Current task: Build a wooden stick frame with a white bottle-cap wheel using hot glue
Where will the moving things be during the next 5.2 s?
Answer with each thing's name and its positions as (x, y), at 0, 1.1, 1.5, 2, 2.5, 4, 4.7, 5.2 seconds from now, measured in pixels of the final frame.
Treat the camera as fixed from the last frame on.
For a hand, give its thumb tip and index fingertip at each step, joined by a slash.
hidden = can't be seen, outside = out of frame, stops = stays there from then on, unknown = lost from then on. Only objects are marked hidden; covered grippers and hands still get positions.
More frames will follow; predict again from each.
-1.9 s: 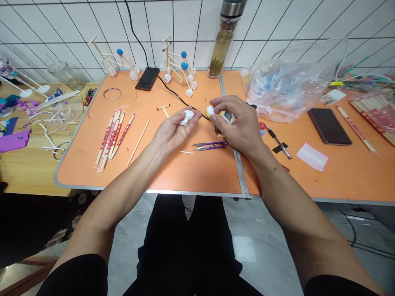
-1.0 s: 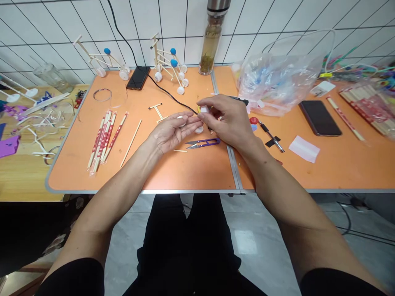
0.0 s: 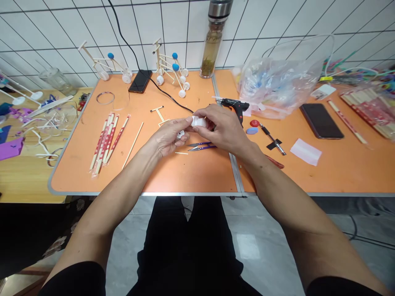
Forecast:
white bottle cap with center hole: (181, 134) (181, 131) (179, 130) (178, 129) (182, 134) (191, 127) (188, 127) (196, 121)
left hand: (198, 117)/(195, 125) (193, 105)/(196, 117) (183, 104)/(191, 115) (183, 115)/(187, 116) (192, 124)/(195, 119) (191, 121)/(200, 119) (187, 103)/(197, 114) (191, 106)/(195, 110)
right hand: (194, 126)/(192, 119) (199, 122)/(197, 117) (202, 128)/(199, 125) (201, 129)/(197, 124) (192, 127)/(191, 124) (196, 127)/(189, 123) (194, 129)/(186, 123) (195, 126)/(192, 119)

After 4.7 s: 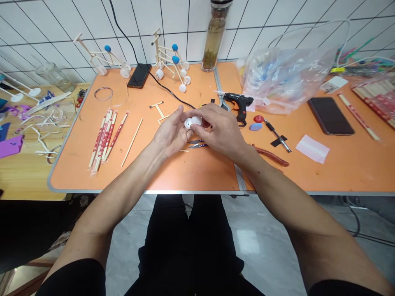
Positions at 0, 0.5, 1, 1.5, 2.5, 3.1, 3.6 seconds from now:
white bottle cap with center hole: (188, 123) (196, 117) (194, 115) (195, 114) (191, 118) (194, 120) (195, 122)
left hand: (186, 97)/(197, 109) (191, 101)/(195, 105) (203, 114)/(188, 118) (207, 116)/(190, 118) (198, 113)/(185, 119) (198, 110)/(189, 119) (201, 112)/(187, 121)
right hand: (194, 126)/(186, 119) (196, 122)/(192, 115) (192, 122)/(193, 110) (193, 121)/(194, 111) (189, 124)/(189, 115) (187, 129)/(192, 118) (186, 131)/(191, 120)

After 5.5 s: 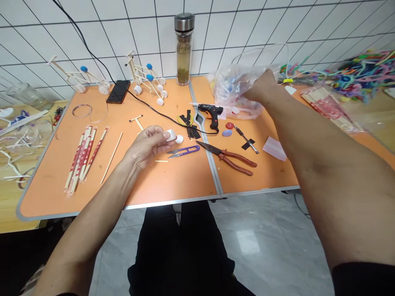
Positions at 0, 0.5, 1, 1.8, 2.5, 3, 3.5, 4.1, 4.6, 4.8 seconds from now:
white bottle cap with center hole: (167, 135) (164, 132) (163, 132) (164, 132) (162, 132) (159, 128) (168, 139) (165, 160) stops
white bottle cap: (172, 135) (169, 131) (168, 130) (169, 130) (168, 131) (176, 123) (181, 124) (184, 156) (178, 161) (178, 161)
white bottle cap: hidden hidden hidden (174, 125) (172, 130) (182, 120) (185, 120) (188, 122) (189, 123) (191, 119)
left hand: (172, 133)/(163, 134) (169, 130)/(159, 132) (168, 129)/(158, 131) (170, 130)/(162, 128) (175, 139)/(164, 126) (172, 136)/(162, 124) (176, 145)/(173, 137) (162, 162)/(168, 163) (173, 144)/(177, 137) (175, 144)/(180, 137)

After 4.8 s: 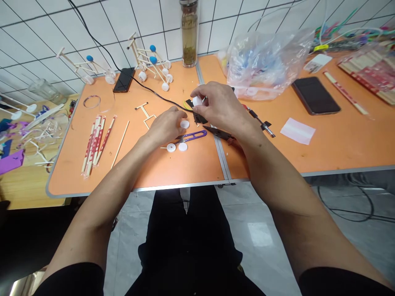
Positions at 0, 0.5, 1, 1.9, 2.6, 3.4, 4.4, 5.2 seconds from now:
white bottle cap: (185, 124) (175, 111) (174, 103) (173, 104) (171, 108) (164, 100) (161, 118) (161, 117)
white bottle cap: (197, 101) (190, 98) (179, 100) (178, 102) (176, 108) (167, 99) (166, 116) (166, 116)
short wooden stick: (164, 148) (164, 148) (164, 148) (164, 148) (164, 148) (164, 148) (164, 148) (147, 132)
left hand: (181, 131)/(186, 123) (180, 109)/(177, 103) (176, 102)/(169, 104) (176, 105)/(169, 108) (176, 106)/(166, 111) (169, 98)/(155, 103) (150, 125)/(143, 125) (143, 137)/(143, 138)
right hand: (187, 108)/(190, 100) (182, 106)/(183, 96) (168, 108)/(174, 97) (170, 111)/(173, 101) (169, 116)/(171, 102) (159, 105)/(160, 100) (158, 123)/(162, 118) (166, 120)/(163, 119)

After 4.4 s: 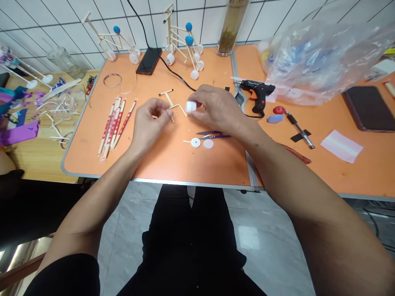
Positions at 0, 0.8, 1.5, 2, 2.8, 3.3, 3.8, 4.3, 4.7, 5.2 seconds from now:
white bottle cap: (189, 107) (190, 106) (187, 122) (185, 111) (181, 105) (186, 110) (184, 115) (182, 111) (181, 107) (182, 107)
white bottle cap: (194, 106) (195, 106) (192, 121) (191, 111) (185, 105) (191, 110) (189, 109) stops
short wooden stick: (187, 141) (175, 120) (184, 110) (182, 97) (185, 95) (185, 99) (180, 99) (175, 104) (189, 77) (184, 89)
left hand: (178, 113)/(170, 111) (166, 125)/(167, 127) (181, 115)/(181, 112) (184, 100)/(180, 105) (182, 107)/(182, 102) (195, 113)/(189, 105) (198, 120)/(185, 112) (187, 124)/(184, 118) (192, 108)/(183, 102) (193, 110)/(184, 102)
right hand: (184, 112)/(189, 107) (194, 110)/(191, 108) (192, 125)/(182, 121) (191, 116)/(182, 109) (185, 105)/(185, 112) (190, 112)/(190, 113) (198, 114)/(183, 115) (194, 116)/(179, 117) (191, 100)/(183, 96) (183, 113)/(184, 107)

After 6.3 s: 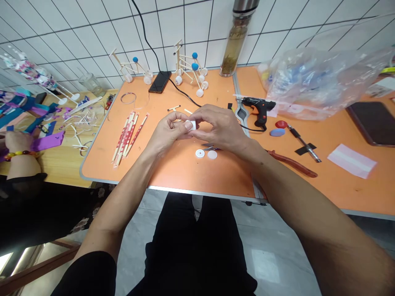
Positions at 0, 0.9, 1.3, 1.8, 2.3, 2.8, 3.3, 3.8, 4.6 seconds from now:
white bottle cap: (189, 126) (187, 124) (186, 123) (187, 123) (187, 124) (187, 125) (183, 121) (184, 120) (191, 97)
white bottle cap: (193, 125) (192, 123) (191, 122) (192, 123) (192, 124) (192, 126) (188, 121) (190, 119) (197, 95)
short wooden stick: (188, 112) (190, 106) (190, 106) (190, 107) (188, 107) (187, 109) (189, 102) (198, 99) (215, 95)
left hand: (196, 123)/(187, 122) (196, 127)/(186, 120) (198, 127)/(184, 119) (196, 126)/(185, 119) (195, 124)/(190, 122) (196, 125)/(192, 130) (195, 122)/(188, 122) (199, 126)/(188, 119) (199, 92)/(198, 99)
right hand: (190, 130)/(187, 125) (186, 130)/(185, 122) (185, 130)/(184, 120) (187, 128)/(183, 120) (186, 128)/(184, 121) (186, 131)/(184, 124) (185, 134)/(182, 115) (201, 106)/(198, 108) (217, 102)/(217, 100)

